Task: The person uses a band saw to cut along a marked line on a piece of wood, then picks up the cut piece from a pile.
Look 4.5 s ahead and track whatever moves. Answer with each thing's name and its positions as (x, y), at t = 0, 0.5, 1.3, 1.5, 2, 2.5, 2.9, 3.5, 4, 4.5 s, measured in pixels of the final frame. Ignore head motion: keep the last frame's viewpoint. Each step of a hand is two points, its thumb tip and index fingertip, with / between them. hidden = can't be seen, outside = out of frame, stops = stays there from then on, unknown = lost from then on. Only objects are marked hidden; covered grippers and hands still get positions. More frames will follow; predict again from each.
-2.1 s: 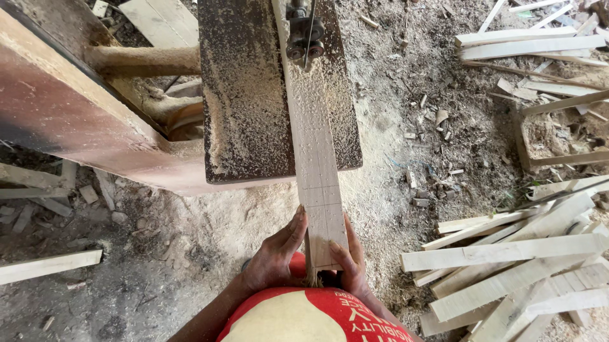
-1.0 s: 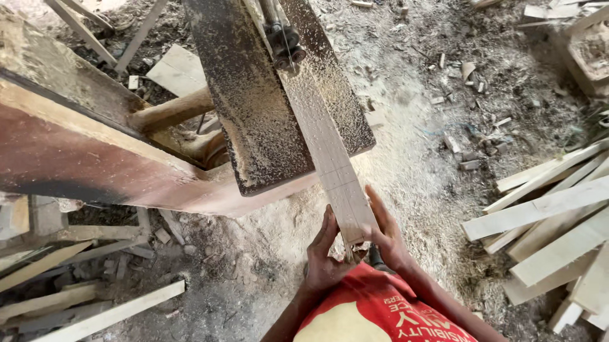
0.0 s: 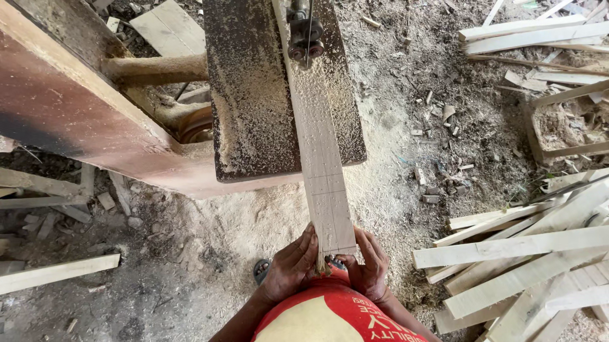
left hand: (318, 256)/(316, 234) (317, 253)/(318, 233) (317, 248)/(318, 232) (318, 249)/(318, 233) (324, 251)/(320, 228) (319, 248)/(319, 226) (319, 241)/(319, 220) (312, 242)/(313, 221) (316, 251)/(315, 223) (313, 243)/(314, 222)
right hand: (336, 255)/(354, 227) (339, 252)/(355, 225) (344, 250)/(357, 226) (346, 250)/(357, 226) (345, 247)/(358, 224) (343, 244)/(358, 220) (346, 246)/(358, 220) (347, 247)/(352, 223) (343, 243)/(353, 222) (338, 243)/(351, 221)

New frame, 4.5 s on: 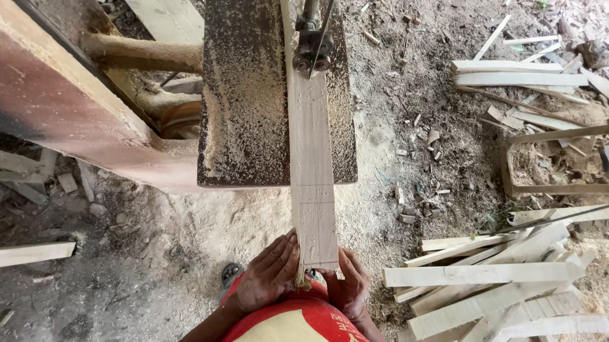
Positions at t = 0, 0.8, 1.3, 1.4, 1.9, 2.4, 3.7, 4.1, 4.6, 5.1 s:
left hand: (293, 265)/(298, 245) (297, 267)/(301, 246) (300, 273)/(299, 245) (296, 270)/(300, 243) (295, 267)/(301, 243) (296, 266)/(302, 242) (299, 252)/(304, 233) (300, 252)/(304, 233) (301, 250)/(304, 232) (305, 253)/(305, 233)
right hand: (318, 265)/(335, 244) (322, 264)/(336, 244) (326, 262)/(338, 243) (327, 262)/(338, 242) (326, 261)/(336, 244) (323, 260)/(337, 244) (323, 253)/(337, 234) stops

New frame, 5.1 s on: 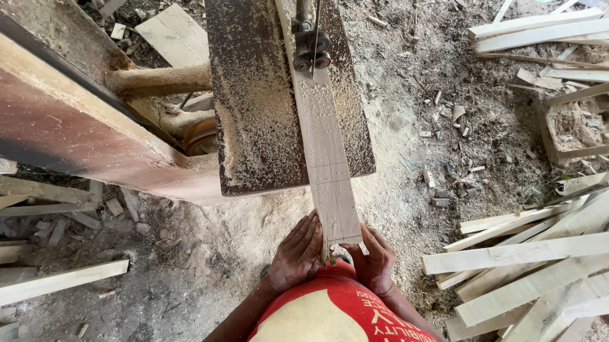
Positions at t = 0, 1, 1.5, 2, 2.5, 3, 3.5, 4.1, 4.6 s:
left hand: (326, 245)/(321, 224) (323, 244)/(319, 220) (320, 244)/(319, 222) (319, 243)/(319, 221) (320, 240)/(318, 219) (319, 242)/(318, 218) (318, 240)/(315, 215) (312, 237)/(314, 214) (321, 238)/(314, 212)
right hand: (346, 242)/(357, 221) (349, 237)/(359, 217) (351, 236)/(358, 217) (350, 236)/(358, 217) (345, 236)/(356, 215) (346, 234)/(354, 215) (345, 234)/(352, 213) stops

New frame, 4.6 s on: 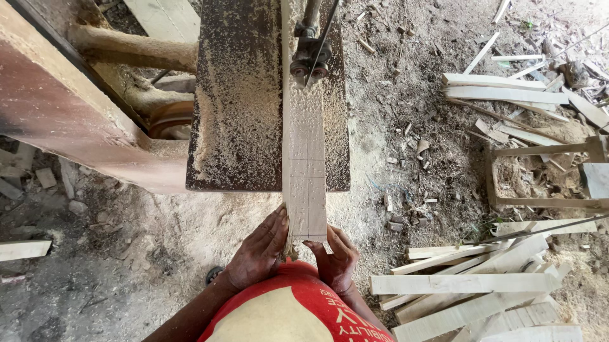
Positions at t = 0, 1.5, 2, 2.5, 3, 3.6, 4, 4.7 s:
left hand: (286, 244)/(287, 217) (279, 241)/(286, 214) (279, 239)/(287, 212) (276, 241)/(283, 210) (280, 234)/(286, 205) (280, 238)/(286, 206) (286, 234)/(289, 203) (284, 232)/(291, 200)
right hand: (308, 239)/(319, 221) (307, 237)/(318, 220) (308, 236)/(316, 217) (302, 233)/(314, 213) (303, 230)/(314, 210) (305, 229)/(316, 209) stops

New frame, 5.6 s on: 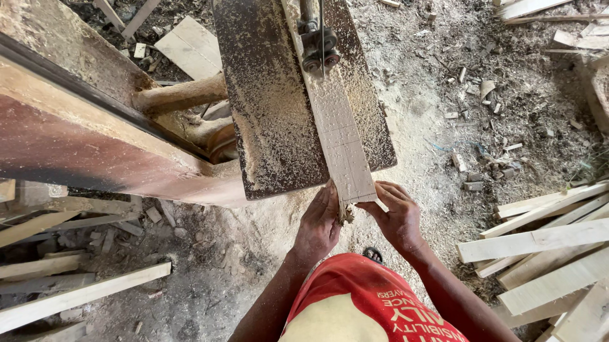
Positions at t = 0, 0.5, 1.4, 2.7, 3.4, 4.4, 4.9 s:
left hand: (339, 218)/(332, 188) (337, 216)/(330, 185) (342, 210)/(332, 182) (347, 216)/(330, 161) (340, 215)/(317, 155) stops
right hand: (360, 204)/(367, 184) (358, 205)/(367, 183) (357, 201)/(365, 178) (360, 199)/(359, 170) (359, 198)/(360, 175) (361, 194)/(360, 174) (361, 191)/(361, 174)

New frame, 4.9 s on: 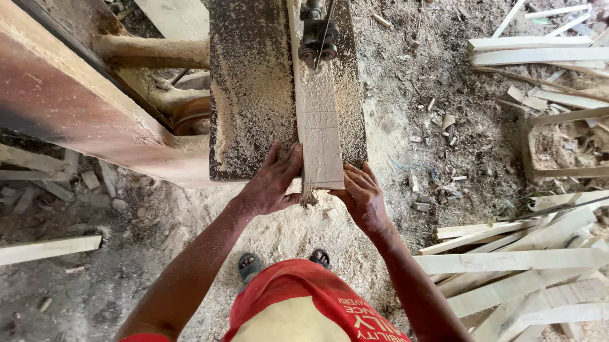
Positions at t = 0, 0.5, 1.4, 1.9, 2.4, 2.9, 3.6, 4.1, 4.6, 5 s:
right hand: (330, 189)/(333, 173) (332, 188)/(337, 172) (333, 189)/(335, 178) (331, 188)/(333, 177) (333, 187)/(336, 175) (332, 184)/(336, 175) (331, 181)/(335, 174) (327, 181)/(330, 180) (328, 180)/(334, 186) (329, 178)/(338, 185)

